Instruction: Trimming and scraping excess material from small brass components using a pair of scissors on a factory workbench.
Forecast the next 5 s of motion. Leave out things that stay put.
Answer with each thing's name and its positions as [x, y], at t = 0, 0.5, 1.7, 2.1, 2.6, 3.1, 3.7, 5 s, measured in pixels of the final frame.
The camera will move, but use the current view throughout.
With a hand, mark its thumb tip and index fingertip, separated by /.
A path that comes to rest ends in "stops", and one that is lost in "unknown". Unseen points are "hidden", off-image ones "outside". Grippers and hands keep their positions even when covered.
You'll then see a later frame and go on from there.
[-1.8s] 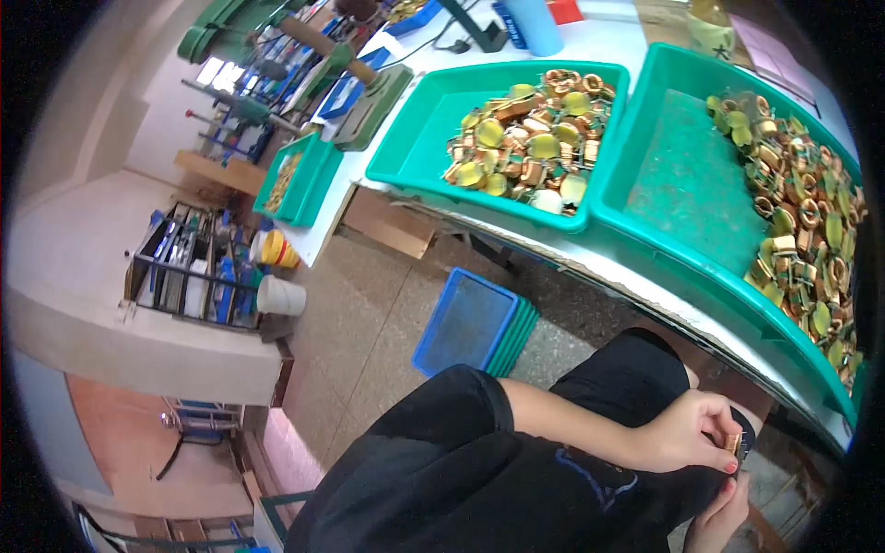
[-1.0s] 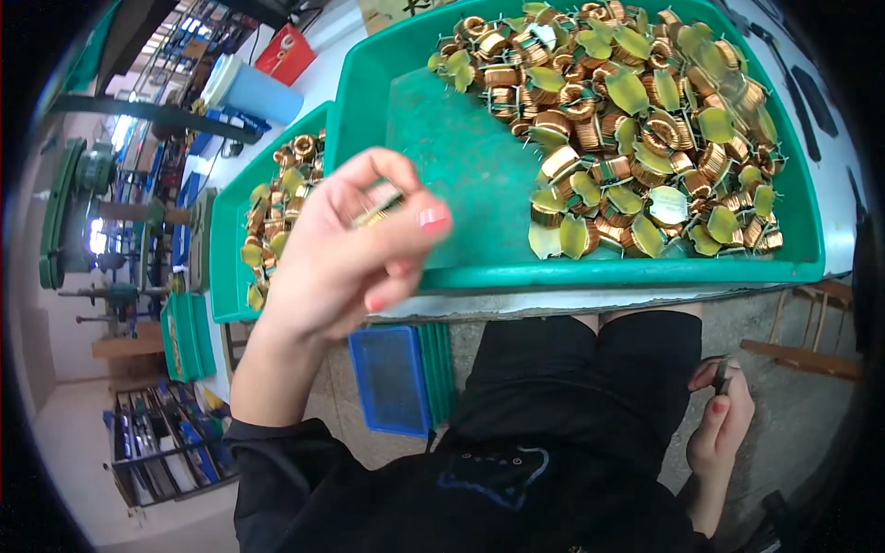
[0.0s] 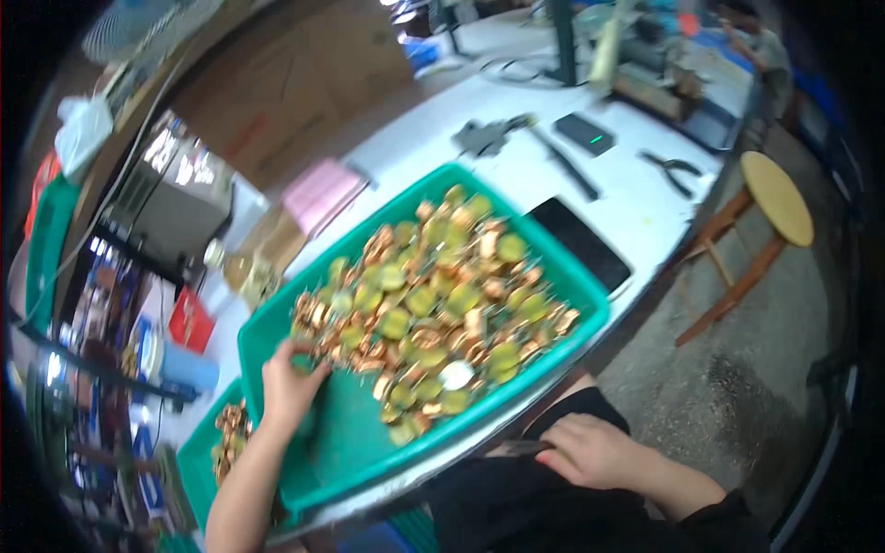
green-handled needle-nose pliers: [526, 448] [581, 461] [576, 445] [582, 436] [599, 455] [593, 472] [590, 471] [596, 464]
copper coil with yellow base: hidden hidden [473, 513] [493, 500] [497, 502] [500, 503] [506, 505] [518, 493]
copper coil with yellow base: [304, 362] [301, 436] [534, 488] [541, 476] [537, 482] [544, 486] [553, 490] [562, 482]
left hand: [325, 367]/[312, 350] [299, 435]/[310, 412] [526, 524]/[503, 467] [548, 502]/[512, 455] [547, 509]/[525, 470] [551, 516]/[527, 473] [556, 519]/[538, 483] [547, 493]/[560, 461]
right hand: [557, 444]/[564, 430] [563, 488]/[566, 471] [548, 505]/[554, 474] [552, 491]/[559, 460] [590, 476]/[590, 464] [588, 488]/[596, 471] [580, 484]/[594, 466] [582, 477]/[593, 453]

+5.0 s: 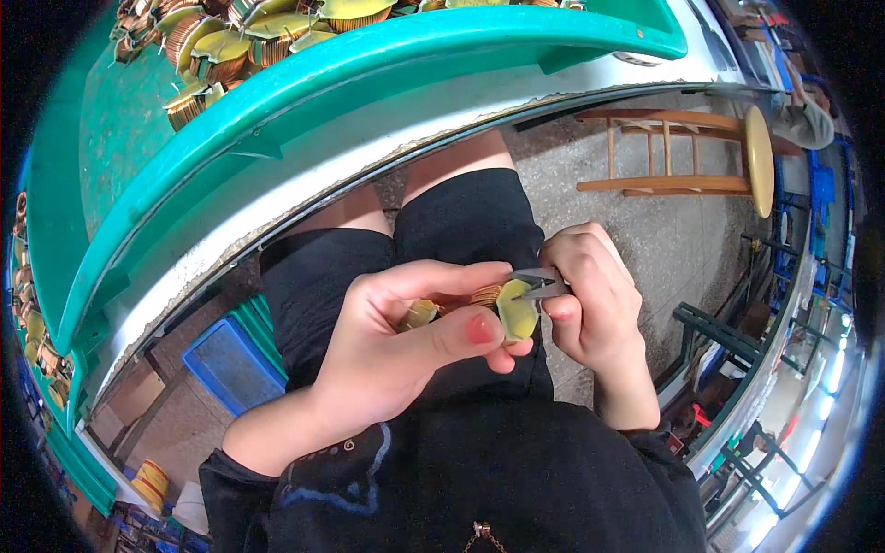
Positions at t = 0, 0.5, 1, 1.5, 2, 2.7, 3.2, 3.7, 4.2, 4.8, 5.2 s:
green-handled needle-nose pliers: [546, 283] [546, 295] [536, 282] [525, 271] [545, 297] [527, 297] [578, 277] [545, 289] [546, 303] [558, 286] [569, 274]
copper coil with yellow base: [420, 315] [426, 316] [420, 322] [413, 305] [410, 305] [407, 306] [409, 304] [429, 313] [424, 317] [419, 335] [422, 326]
copper coil with yellow base: [512, 308] [514, 315] [505, 301] [485, 282] [484, 288] [477, 289] [479, 298] [499, 330] [496, 340] [504, 316] [507, 306]
left hand: [485, 327]/[506, 263] [488, 324]/[514, 277] [510, 346]/[507, 266] [493, 330]/[481, 258] [495, 342]/[482, 259] [484, 335]/[476, 264] [484, 331]/[476, 248] [466, 322]/[508, 307] [470, 326]/[508, 307] [508, 371]/[486, 275] [501, 373]/[486, 273]
right hand: [524, 300]/[538, 263] [521, 314]/[538, 268] [512, 308]/[542, 277] [512, 298]/[539, 269] [519, 323]/[545, 284] [498, 323]/[533, 291] [527, 304]/[554, 273] [518, 306]/[544, 271] [514, 317]/[547, 286] [521, 299]/[552, 271] [550, 291]/[559, 265]

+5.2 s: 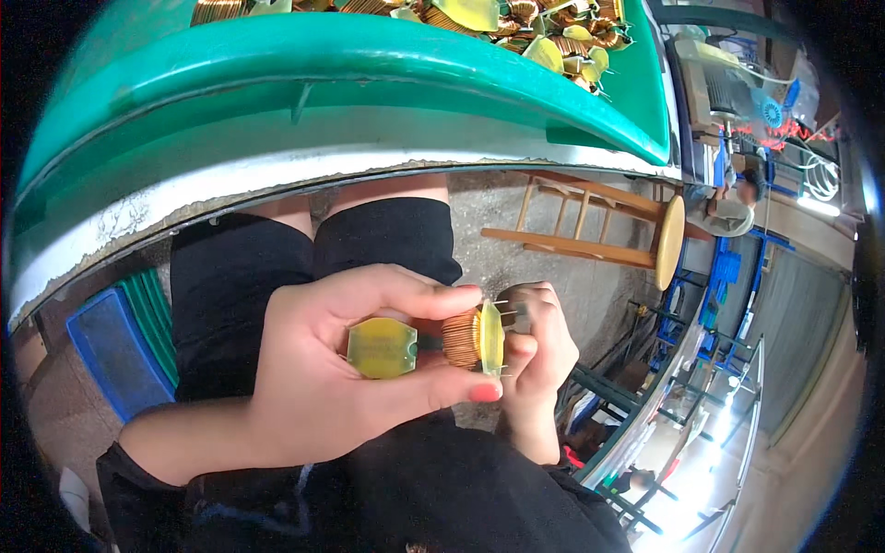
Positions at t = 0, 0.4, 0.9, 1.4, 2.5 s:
green-handled needle-nose pliers: [517, 317] [510, 327] [512, 333] [540, 339] [504, 394]
copper coil with yellow base: [474, 339] [474, 349] [476, 361] [477, 363] hidden
left hand: [451, 401]/[468, 305] [455, 412]/[474, 318] [456, 418]/[477, 331] [451, 418]/[472, 320] unknown
right hand: [506, 330]/[502, 307] [485, 341]/[493, 308] [482, 343]/[497, 310] [506, 349]/[496, 322] [473, 415]/[485, 360]

